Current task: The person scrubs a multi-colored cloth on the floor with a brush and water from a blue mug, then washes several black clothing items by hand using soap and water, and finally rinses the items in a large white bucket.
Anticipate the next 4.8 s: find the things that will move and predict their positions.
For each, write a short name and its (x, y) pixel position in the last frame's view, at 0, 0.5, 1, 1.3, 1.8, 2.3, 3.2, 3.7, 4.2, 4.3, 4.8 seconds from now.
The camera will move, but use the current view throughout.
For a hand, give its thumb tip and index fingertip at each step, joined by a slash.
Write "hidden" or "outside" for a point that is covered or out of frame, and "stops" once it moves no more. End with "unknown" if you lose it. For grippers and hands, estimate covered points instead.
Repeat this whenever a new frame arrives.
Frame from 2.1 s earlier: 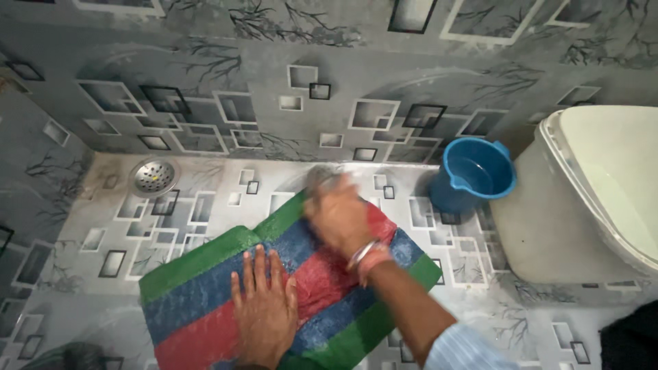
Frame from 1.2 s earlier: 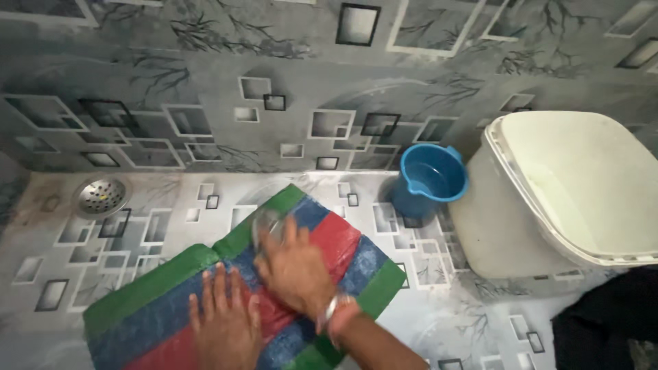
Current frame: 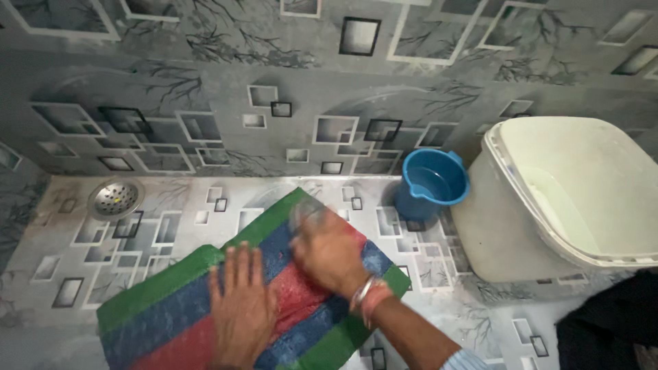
grey oval scrub brush with red bristles: (308, 224) (269, 234) (351, 242) (327, 297) (357, 293) (393, 261) (411, 260) (411, 250) (374, 276) (349, 297) (374, 240)
left hand: (271, 287)/(252, 250) (275, 286)/(261, 253) (274, 285)/(261, 250) (277, 285)/(260, 251) (292, 289)/(270, 255) (306, 308)/(278, 259) (298, 313)/(273, 271) (306, 304)/(282, 263) (317, 301)/(304, 265) (316, 302)/(303, 267) (309, 305)/(296, 271)
right hand: (295, 242)/(302, 209) (267, 261)/(265, 225) (340, 262)/(345, 229) (330, 320)/(329, 276) (362, 320)/(356, 280) (381, 288)/(385, 250) (397, 276)/(407, 244) (397, 268)/(407, 239) (361, 305)/(366, 266) (355, 320)/(356, 277) (362, 262)/(368, 234)

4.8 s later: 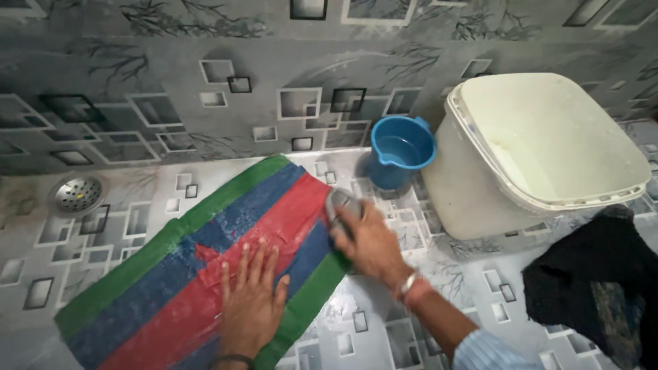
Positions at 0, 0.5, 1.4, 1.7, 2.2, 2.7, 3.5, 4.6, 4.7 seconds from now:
grey oval scrub brush with red bristles: (344, 214) (344, 197) (285, 238) (284, 297) (325, 264) (355, 248) (362, 250) stops
blue plastic mug: (400, 151) (400, 151) (400, 151) (400, 151) (400, 151) (400, 151) (346, 206) (259, 247) (261, 272)
left hand: (285, 282)/(270, 250) (287, 284)/(274, 251) (192, 350)/(154, 330) (185, 351)/(155, 327) (182, 350)/(153, 329) (287, 244)/(259, 214) (224, 262)/(227, 259) (183, 270)/(197, 282) (196, 268)/(204, 281)
right hand: (334, 236)/(338, 209) (324, 220)/(334, 194) (265, 264)/(272, 231) (279, 338)/(273, 294) (313, 294)/(315, 260) (357, 234)/(372, 200) (363, 247)/(361, 219) (278, 295)/(291, 270) (274, 316)/(284, 296)

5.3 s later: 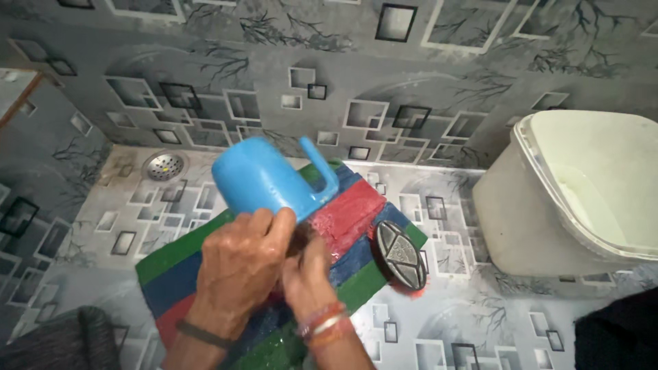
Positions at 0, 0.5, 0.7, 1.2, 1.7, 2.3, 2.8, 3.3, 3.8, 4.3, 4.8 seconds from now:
blue plastic mug: (269, 183) (259, 180) (282, 183) (440, 177) (437, 173) (494, 113) (649, 153) (597, 197) (536, 190) outside (462, 175)
left hand: (282, 235)/(279, 231) (238, 197)/(225, 203) (263, 199)/(249, 206) (334, 215)/(328, 211) (299, 230)/(290, 212) (447, 108)/(444, 47) (534, 149)/(513, 90) (539, 182)/(535, 127) (492, 172)/(488, 121) (528, 126)/(514, 63) (365, 176)/(364, 168)
right hand: (305, 225)/(289, 215) (329, 208)/(326, 206) (330, 193)/(324, 191) (446, 191)/(444, 188) (427, 208)/(454, 181) (495, 115)/(523, 103) (617, 177)/(653, 155) (558, 203)/(551, 183) (532, 204)/(540, 190) outside (466, 219)/(485, 190)

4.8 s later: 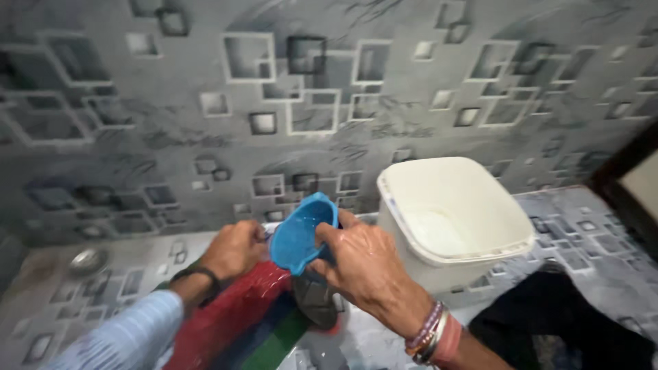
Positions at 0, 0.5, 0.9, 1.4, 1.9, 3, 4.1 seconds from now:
blue plastic mug: (305, 234) (344, 237) (361, 249) (248, 296) (258, 298) (300, 220) (247, 200)
left hand: (258, 244)/(259, 237) (287, 237)/(286, 241) (293, 231)/(294, 236) (218, 322)/(215, 319) outside/(127, 364) (252, 213)/(260, 214) (251, 259)/(253, 248)
right hand: (315, 268)/(324, 242) (336, 266)/(350, 237) (352, 267)/(370, 243) (249, 344)/(241, 312) (242, 345)/(243, 303) (283, 236)/(303, 213) (261, 216)/(241, 221)

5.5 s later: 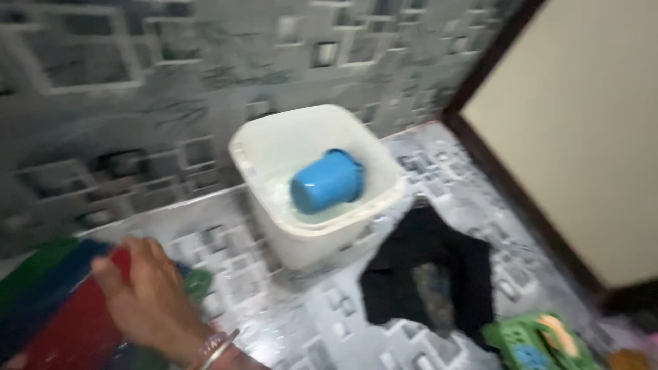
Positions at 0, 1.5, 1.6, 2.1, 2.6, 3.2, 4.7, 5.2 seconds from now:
green, blue and red striped cloth: (67, 313) (67, 313) (67, 313) (67, 313) (67, 313) (67, 313) (67, 313) outside
left hand: (74, 335)/(44, 306) outside outside outside outside outside outside outside
right hand: (101, 264)/(131, 235) outside/(34, 368) outside outside/(4, 369) (69, 333)/(91, 275) outside/(107, 342) (108, 332)/(137, 278) outside/(71, 329)

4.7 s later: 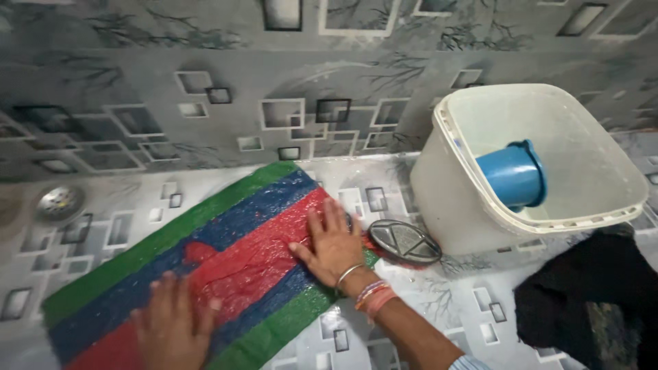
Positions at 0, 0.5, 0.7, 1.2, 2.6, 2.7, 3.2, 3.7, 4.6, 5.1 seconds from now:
green, blue and red striped cloth: (211, 277) (222, 285) (218, 280) (235, 280) (306, 198) (309, 200) (244, 208) (88, 290) outside outside
left hand: (217, 304)/(182, 277) (250, 323)/(194, 262) (246, 326)/(195, 266) (237, 290)/(221, 271) (294, 233)/(245, 158) (295, 230)/(254, 163) (238, 231)/(204, 193) (120, 315)/(67, 269) outside outside
right hand: (291, 247)/(311, 209) (287, 307)/(268, 234) (277, 312)/(261, 239) (272, 281)/(261, 265) (280, 159)/(273, 157) (282, 160)/(275, 160) (206, 218)/(213, 171) (63, 297)/(88, 248) outside outside

